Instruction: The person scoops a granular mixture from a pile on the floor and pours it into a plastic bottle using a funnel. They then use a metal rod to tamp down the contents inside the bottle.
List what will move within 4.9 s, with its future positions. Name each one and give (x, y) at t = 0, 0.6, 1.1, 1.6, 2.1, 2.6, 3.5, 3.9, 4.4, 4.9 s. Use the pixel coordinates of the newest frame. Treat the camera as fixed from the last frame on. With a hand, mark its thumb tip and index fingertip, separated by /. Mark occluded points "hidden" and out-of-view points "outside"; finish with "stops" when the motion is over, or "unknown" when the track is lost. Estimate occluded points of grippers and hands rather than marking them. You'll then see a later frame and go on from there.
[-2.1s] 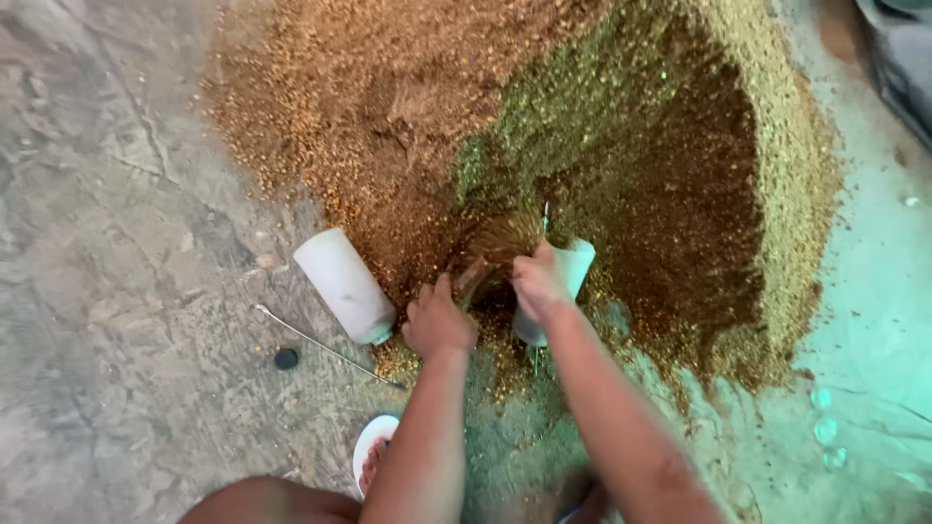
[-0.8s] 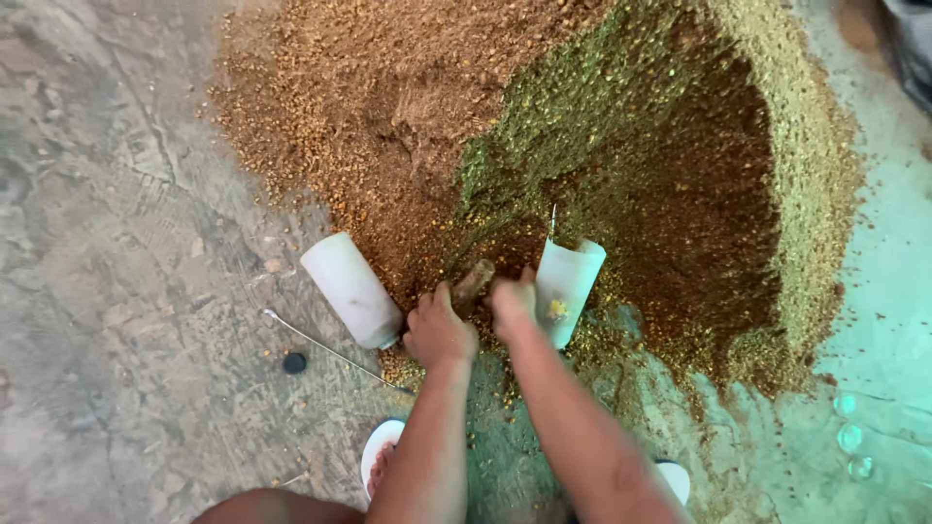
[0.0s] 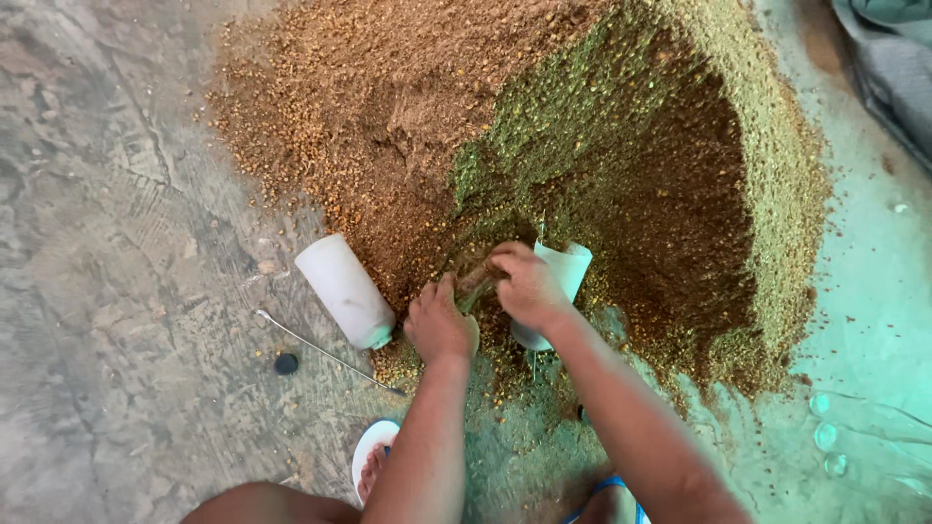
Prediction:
glass bottle filled with brown mixture: (475, 279) (535, 282) (672, 402) (625, 419) (633, 421) (618, 420) (623, 412) (612, 413) (620, 414) (627, 420)
left hand: (465, 315)/(446, 278) (523, 308)/(512, 271) (665, 425)/(673, 383) (603, 447)/(615, 411) (605, 445)/(620, 408) (587, 432)/(609, 408) (591, 411)/(606, 386) (585, 412)/(599, 389) (577, 411)/(595, 386) (589, 425)/(605, 400)
right hand: (505, 284)/(489, 270) (531, 300)/(544, 246) (671, 406)/(682, 395) (623, 431)/(635, 420) (630, 432)/(647, 418) (620, 429)/(635, 420) (647, 429)/(655, 421) (619, 428)/(635, 422) (630, 434)/(649, 426) (636, 430)/(660, 423)

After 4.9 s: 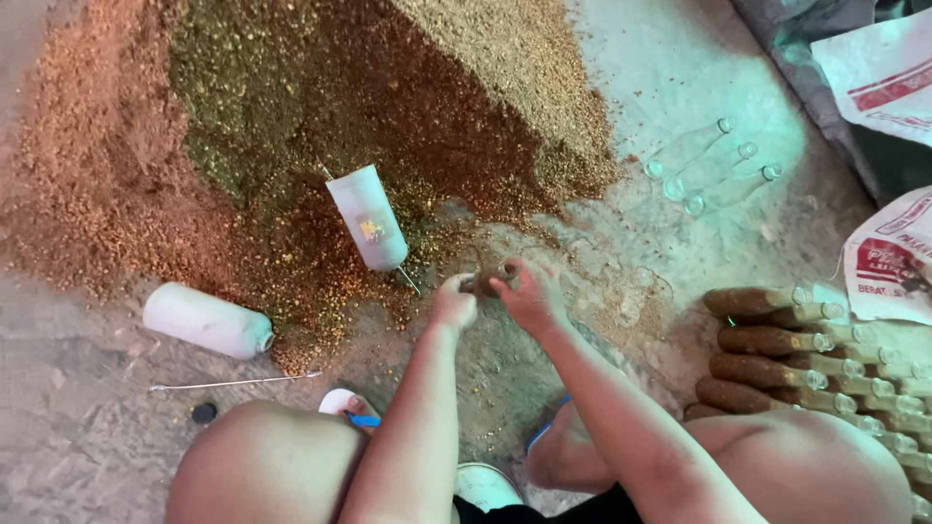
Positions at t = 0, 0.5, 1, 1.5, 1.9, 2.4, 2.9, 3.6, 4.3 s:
glass bottle filled with brown mixture: (489, 279) (440, 250) (278, 253) (275, 273) (283, 259) (287, 253) (292, 262) stops
left hand: (470, 304)/(478, 279) (465, 286)/(437, 248) (321, 270)/(286, 257) (298, 287)/(273, 279) (294, 283)/(271, 270) (300, 277)/(266, 267) (303, 285)/(272, 276) stops
right hand: (487, 280)/(504, 263) (438, 239)/(439, 227) (369, 278)/(363, 285) (344, 274)/(350, 273) (310, 230)/(284, 211) (296, 236)/(275, 200) (337, 228)/(325, 220) (311, 229)/(295, 225) (337, 260)/(339, 254)

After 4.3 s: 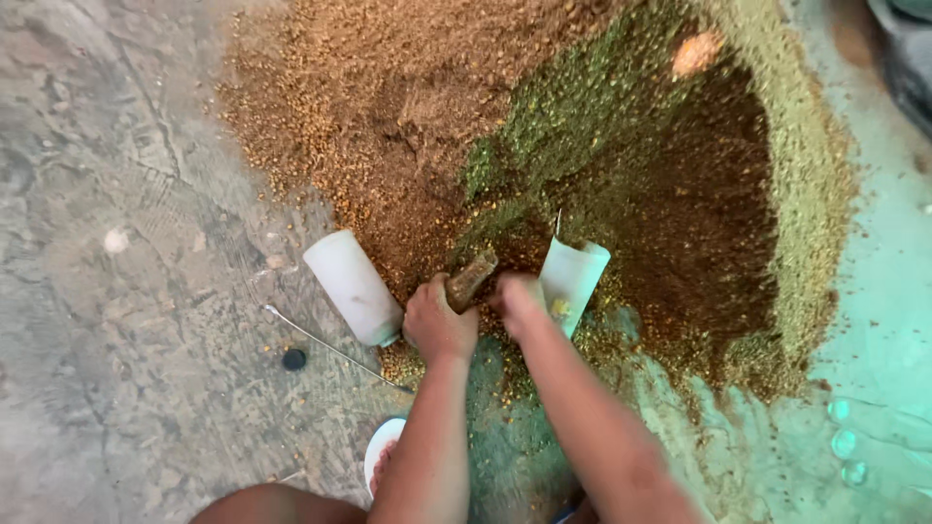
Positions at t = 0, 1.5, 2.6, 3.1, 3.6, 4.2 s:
glass bottle filled with brown mixture: (470, 279) (477, 282) (512, 283) (677, 372) (629, 419) (637, 433)
left hand: (470, 308)/(444, 278) (478, 309)/(453, 281) (509, 307)/(492, 275) (675, 409)/(686, 354) (621, 410)/(616, 403) (639, 408)/(622, 408)
right hand: (499, 292)/(501, 284) (505, 259)/(512, 249) (547, 285)/(525, 277) (654, 371)/(673, 354) (632, 425)/(639, 413) (626, 444)/(646, 428)

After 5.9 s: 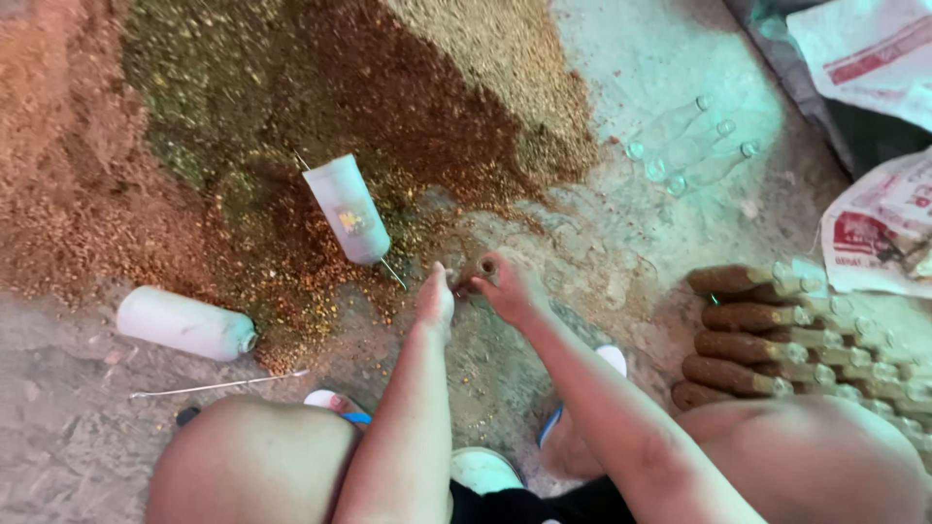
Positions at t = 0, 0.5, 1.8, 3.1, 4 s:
glass bottle filled with brown mixture: (472, 277) (481, 269) (489, 247) (553, 195) (721, 298)
left hand: (448, 257)/(464, 267) (453, 255)/(464, 266) (497, 283)/(475, 238) (572, 239)/(549, 177) (696, 322)/(699, 316)
right hand: (473, 277)/(483, 259) (484, 263)/(499, 246) (484, 233)/(491, 234) (553, 195)/(555, 160) (742, 300)/(751, 289)

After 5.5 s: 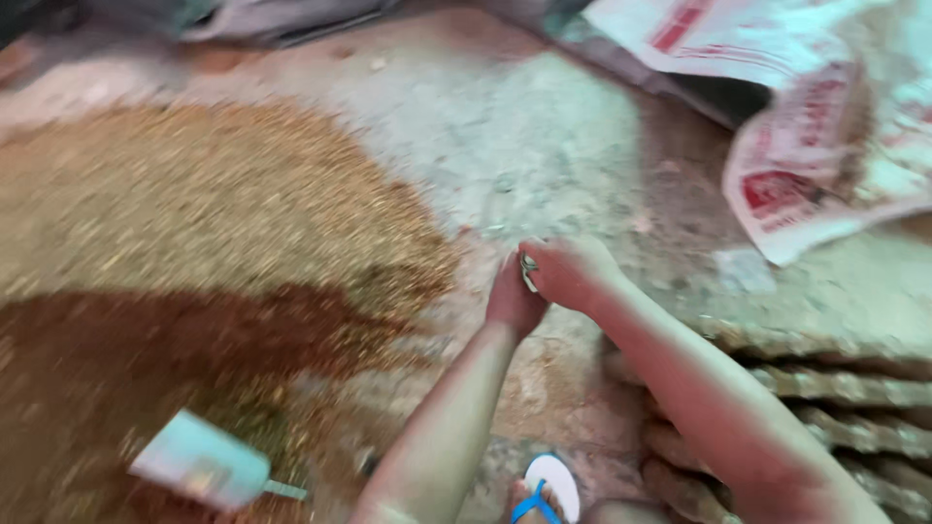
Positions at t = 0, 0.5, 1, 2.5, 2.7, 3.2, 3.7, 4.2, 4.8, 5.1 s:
clear glass bottle: (529, 272) (232, 431) outside outside outside outside outside outside outside outside
white plastic funnel with yellow sticker: (201, 463) (201, 463) (201, 463) (276, 509) (220, 486) (124, 495) outside outside outside outside
metal rod with looped handle: (284, 491) (284, 491) (284, 491) (223, 466) (174, 433) (120, 424) outside outside outside (4, 430)
left hand: (547, 285)/(537, 250) (260, 412)/(242, 388) outside outside outside outside outside/(184, 521) outside/(186, 512) outside/(190, 523) outside
right hand: (531, 269)/(535, 254) (216, 455)/(195, 420) (146, 443)/(165, 433) (222, 513)/(233, 486) (163, 477)/(179, 455) (89, 478)/(120, 452) outside outside outside outside

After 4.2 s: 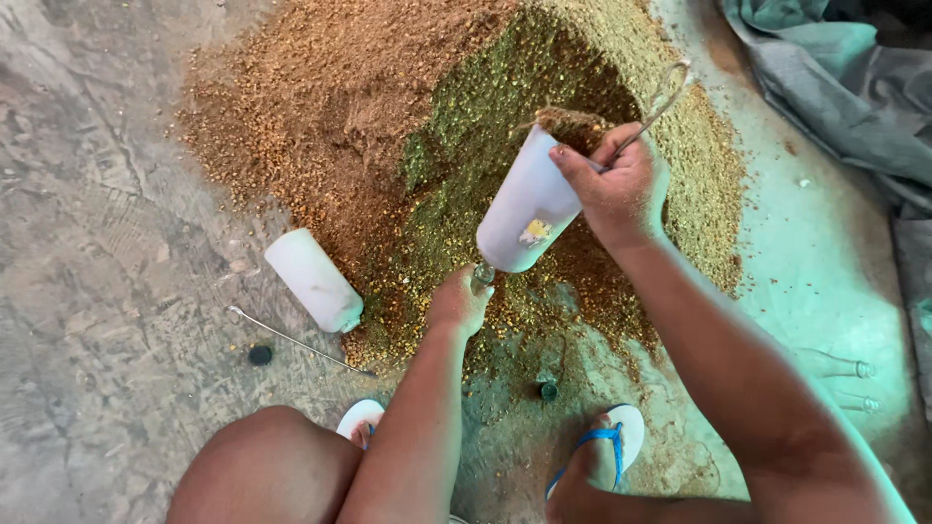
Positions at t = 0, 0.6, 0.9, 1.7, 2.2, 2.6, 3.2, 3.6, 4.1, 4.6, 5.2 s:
clear glass bottle: (479, 279) (488, 293) (495, 291) (499, 289) (503, 283) (504, 300) (479, 318) (480, 320) (477, 322) (481, 311) (491, 287)
white plastic funnel with yellow sticker: (533, 201) (536, 227) (547, 221) (541, 223) (563, 219) (552, 236) (510, 265) (508, 266) (505, 272) (504, 272) (495, 366)
metal rod with looped handle: (619, 148) (614, 186) (637, 168) (637, 167) (654, 172) (633, 193) (559, 228) (547, 235) (545, 253) (533, 281) hidden
left hand: (491, 290)/(475, 270) (502, 292)/(496, 287) (506, 294)/(498, 287) (510, 294)/(503, 290) (509, 289)/(494, 275) (513, 301)/(504, 288) (485, 315)/(481, 309) (489, 325)/(485, 319) (497, 319)/(490, 307) (509, 309)/(493, 283) (518, 328)/(494, 243)
right hand: (566, 143)/(612, 160) (566, 177)/(604, 193) (584, 161)/(618, 173) (571, 161)/(617, 169) (620, 157)/(631, 179) (596, 190)/(609, 208) (528, 228)/(545, 247) (518, 261)/(535, 267) (510, 270)/(531, 275) (496, 294)/(524, 289) (496, 288)/(507, 300)

